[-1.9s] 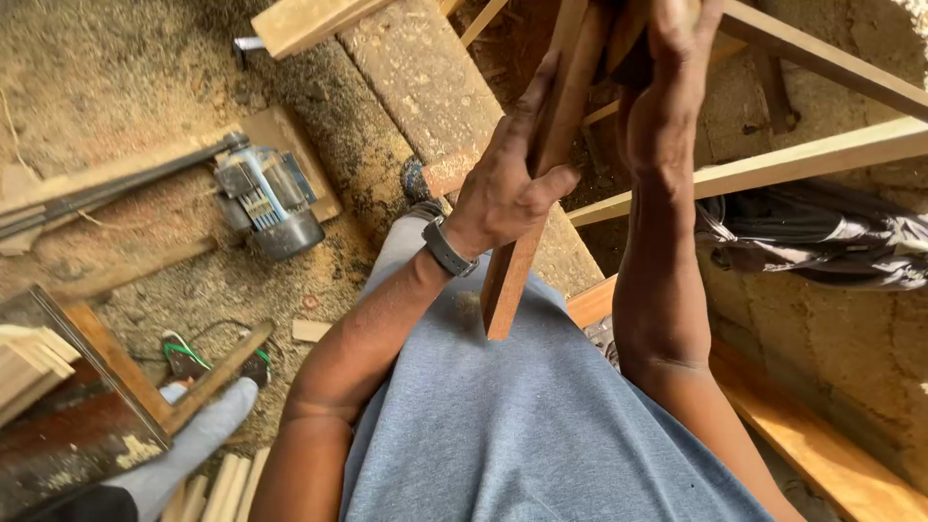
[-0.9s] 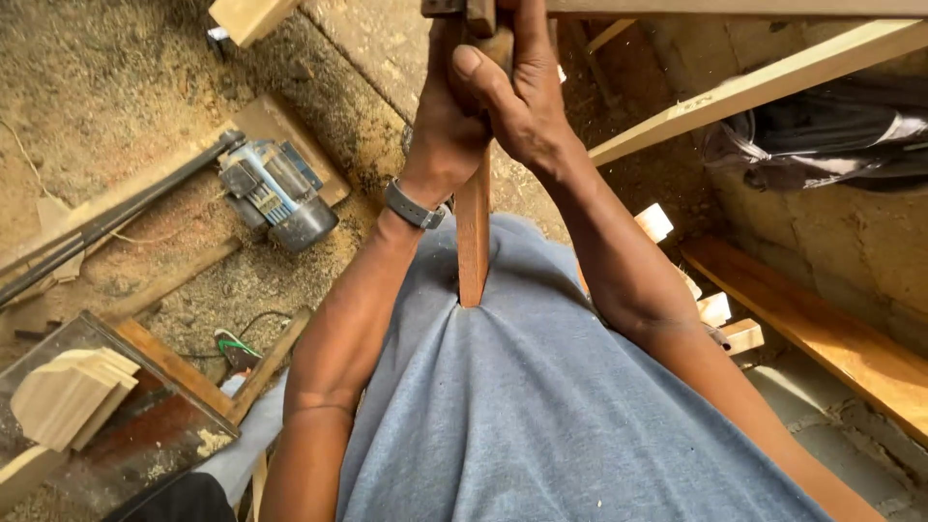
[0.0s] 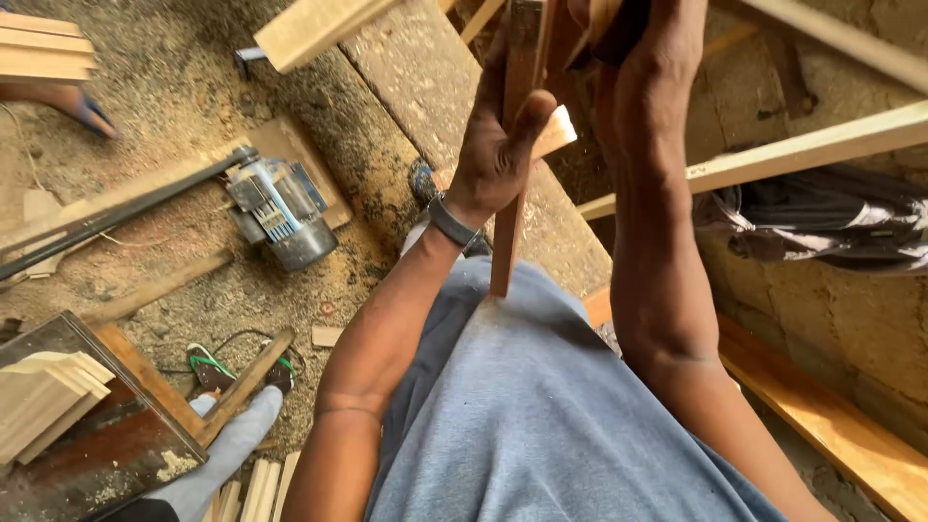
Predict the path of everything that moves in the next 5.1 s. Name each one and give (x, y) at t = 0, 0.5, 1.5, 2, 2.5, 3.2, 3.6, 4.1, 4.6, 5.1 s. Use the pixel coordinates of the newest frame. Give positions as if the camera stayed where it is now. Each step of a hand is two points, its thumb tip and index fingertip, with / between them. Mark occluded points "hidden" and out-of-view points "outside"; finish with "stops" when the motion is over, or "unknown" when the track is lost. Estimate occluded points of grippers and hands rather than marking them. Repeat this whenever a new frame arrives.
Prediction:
reddish-brown wooden board: (518, 145) (609, 67) (816, 33) (751, 80) (711, 119) (654, 170) (667, 129) (493, 128) (418, 223) (486, 249)
wooden marking gauge with long beam: (612, 26) (711, 19) (894, 18) (806, 68) (759, 123) (692, 146) (719, 132) (562, 250) (547, 286) (554, 275)
left hand: (544, 98)/(516, 15) (631, 26)/outside (816, 18)/(810, 12) (738, 86)/(736, 67) (704, 123)/(699, 108) (632, 179)/(643, 141) (661, 120)/(652, 127) (484, 89)/(483, 62) (456, 205)/(451, 187) (498, 265)/(474, 261)
right hand: outside outside outside (828, 37)/(822, 34) (775, 99)/(770, 90) (716, 115)/(715, 113) (735, 111)/(740, 96) (542, 246)/(553, 245) (554, 297)/(559, 293) (587, 386)/(603, 396)

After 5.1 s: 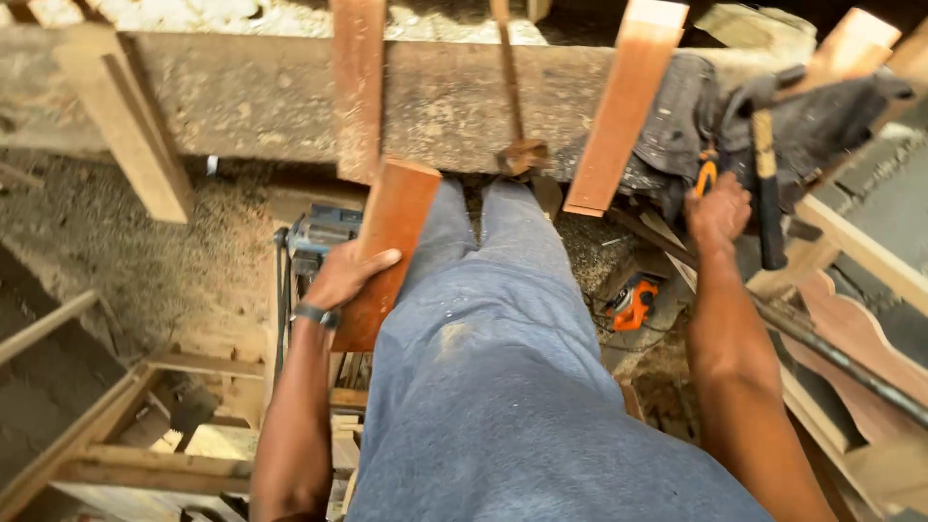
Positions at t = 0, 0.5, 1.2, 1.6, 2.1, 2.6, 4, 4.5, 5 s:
reddish-brown wooden board: (384, 249) (435, 223) (452, 190) (453, 190) (456, 189) (452, 192) (415, 199) (404, 204) (421, 208)
screwdriver-like tool with orange and black handle: (706, 171) (665, 218) (455, 144) (438, 143) (432, 144) (435, 149) (428, 154) (416, 156) (420, 174)
left hand: (402, 259)/(391, 263) (410, 192)/(410, 219) (434, 167)/(450, 194) (436, 166)/(452, 195) (436, 164)/(453, 191) (432, 166)/(447, 196) (410, 167)/(427, 199) (417, 210)/(404, 182) (433, 209)/(418, 177)
right hand: (688, 193)/(718, 188) (672, 233)/(680, 218) (467, 156)/(468, 139) (450, 160)/(450, 140) (439, 160)/(442, 144) (442, 168)/(447, 150) (439, 177)/(442, 155) (429, 181)/(431, 153) (432, 195)/(432, 170)

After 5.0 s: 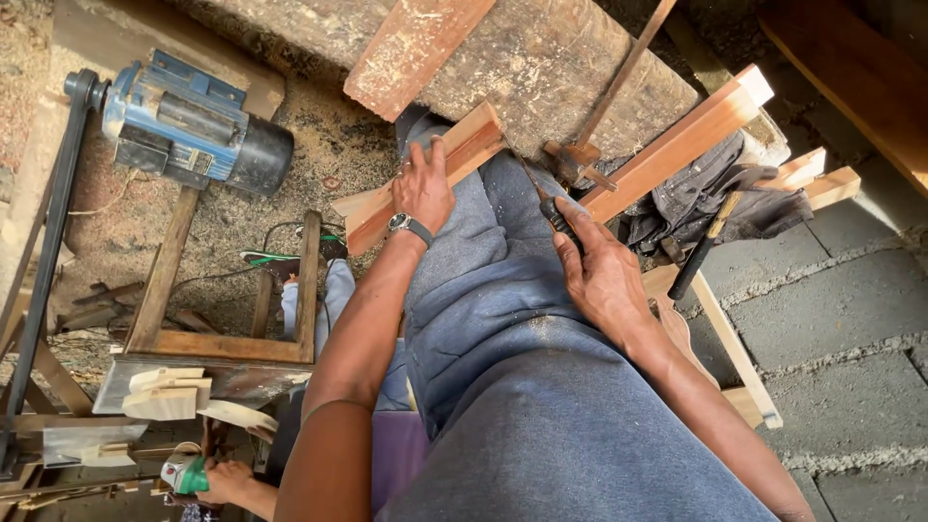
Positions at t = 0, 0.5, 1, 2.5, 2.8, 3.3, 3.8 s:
reddish-brown wooden board: (425, 177) (422, 176) (428, 168) (416, 156) (418, 161) (420, 162) (426, 166)
screwdriver-like tool with orange and black handle: (547, 204) (539, 198) (522, 180) (586, 225) (572, 213) (574, 213) (565, 205)
left hand: (438, 182)/(435, 139) (438, 183)/(439, 138) (435, 171)/(444, 128) (435, 159)/(450, 120) (429, 162)/(452, 127) (435, 164)/(453, 129) (439, 166)/(454, 130)
right hand: (556, 235)/(551, 198) (550, 234)/(547, 196) (528, 217)/(533, 174) (589, 251)/(586, 214) (580, 240)/(578, 205) (580, 237)/(579, 203) (569, 231)/(571, 193)

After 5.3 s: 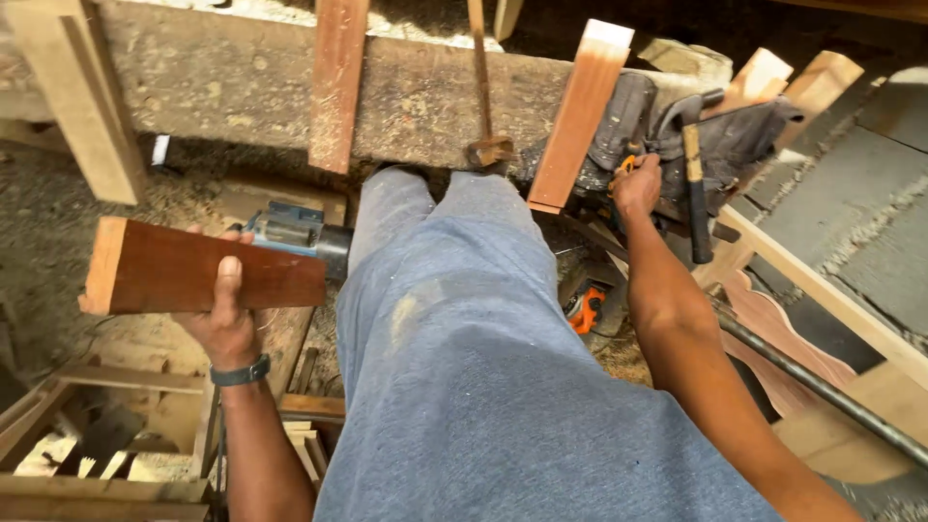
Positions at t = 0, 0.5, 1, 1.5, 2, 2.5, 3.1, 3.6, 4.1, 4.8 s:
reddish-brown wooden board: (206, 270) (202, 307) (100, 406) outside (31, 409) outside (32, 383) outside outside (97, 376)
wooden marking gauge with long beam: (490, 149) (497, 150) (472, 141) outside outside outside outside outside outside (71, 447)
left hand: (234, 264)/(195, 238) (105, 361)/(140, 266) (28, 450)/(30, 372) outside outside outside outside (27, 483)/outside (83, 503)/outside (107, 341)/(138, 254)
right hand: (621, 169)/(639, 165) (483, 161)/(492, 131) (449, 142)/(454, 140) outside outside outside outside outside outside (115, 454)/(8, 457)

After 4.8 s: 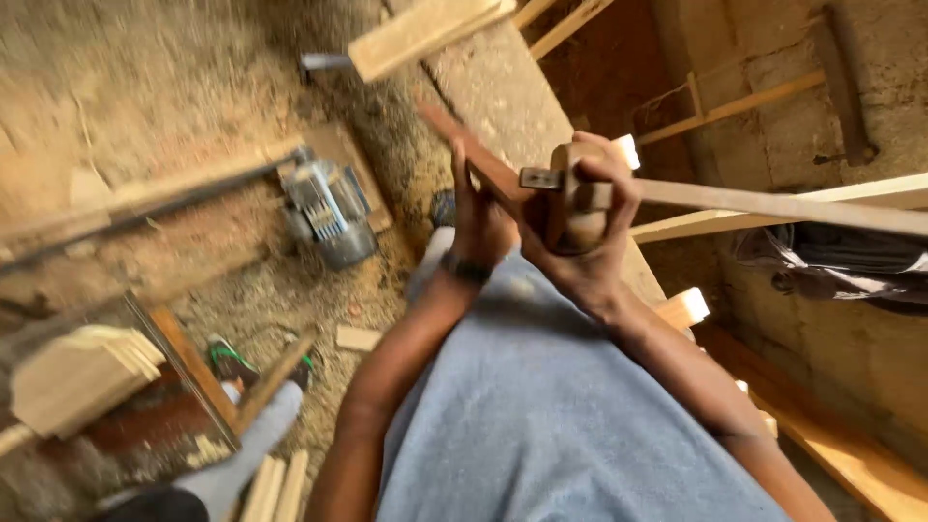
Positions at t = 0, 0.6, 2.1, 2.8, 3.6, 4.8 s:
reddish-brown wooden board: (486, 164) (489, 131) (557, 128) (581, 198) (507, 144) (525, 177)
wooden marking gauge with long beam: (580, 196) (555, 218) (773, 57) (703, 166) (561, 152) (564, 131)
left hand: (463, 149)/(525, 137) (479, 104)/(487, 91) (594, 162)/(584, 73) (591, 211)/(613, 106) (507, 146)/(486, 93) (531, 204)/(502, 144)
right hand: (521, 223)/(594, 163) (571, 206)/(528, 182) (753, 69)/outside (637, 210)/(669, 139) (561, 132)/(547, 82) (560, 87)/(558, 89)

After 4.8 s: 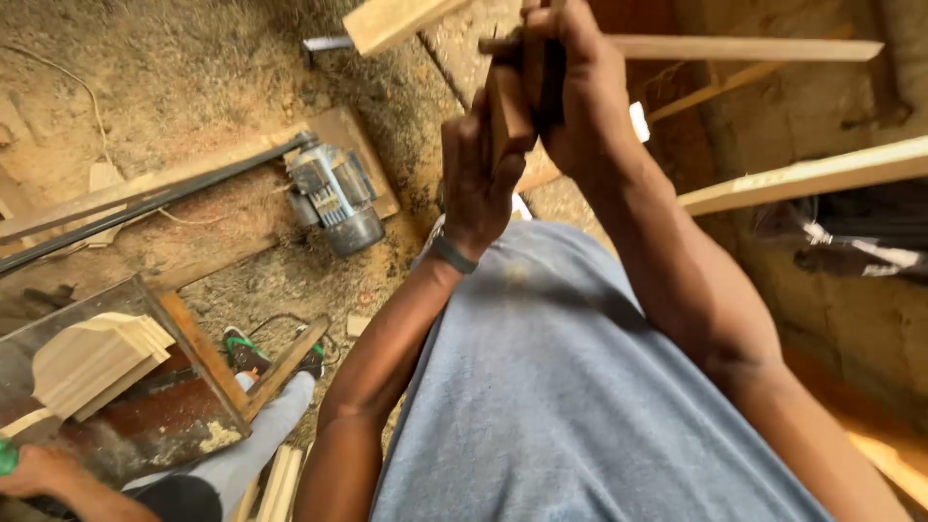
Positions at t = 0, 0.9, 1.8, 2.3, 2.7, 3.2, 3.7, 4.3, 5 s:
reddish-brown wooden board: (508, 123) (471, 73) (499, 124) (503, 128) (500, 118) (484, 88) (357, 185) (568, 135) (523, 96)
wooden marking gauge with long beam: (544, 65) (577, 180) (535, 193) (536, 184) (543, 175) (662, 176) (723, 192) (664, 181) (647, 206)
sawdust-covered reddish wooden board: (544, 167) (544, 167) (544, 167) (544, 167) (544, 167) (544, 167) (544, 167) (544, 167) outside
left hand: (514, 152)/(483, 89) (425, 78)/(426, 27) (493, 81)/(497, 65) (503, 101)/(508, 98) (498, 91)/(474, 63) (475, 43)/(460, 17) (341, 158)/(361, 182) (541, 175)/(536, 121) (521, 121)/(531, 95)
right hand: (535, 13)/(534, 18) (507, 207)/(582, 174) (535, 183)/(516, 150) (527, 165)/(522, 153) (535, 158)/(534, 141) (695, 156)/(665, 134) (755, 170)/(726, 161) (698, 175)/(679, 163) (675, 196)/(656, 183)

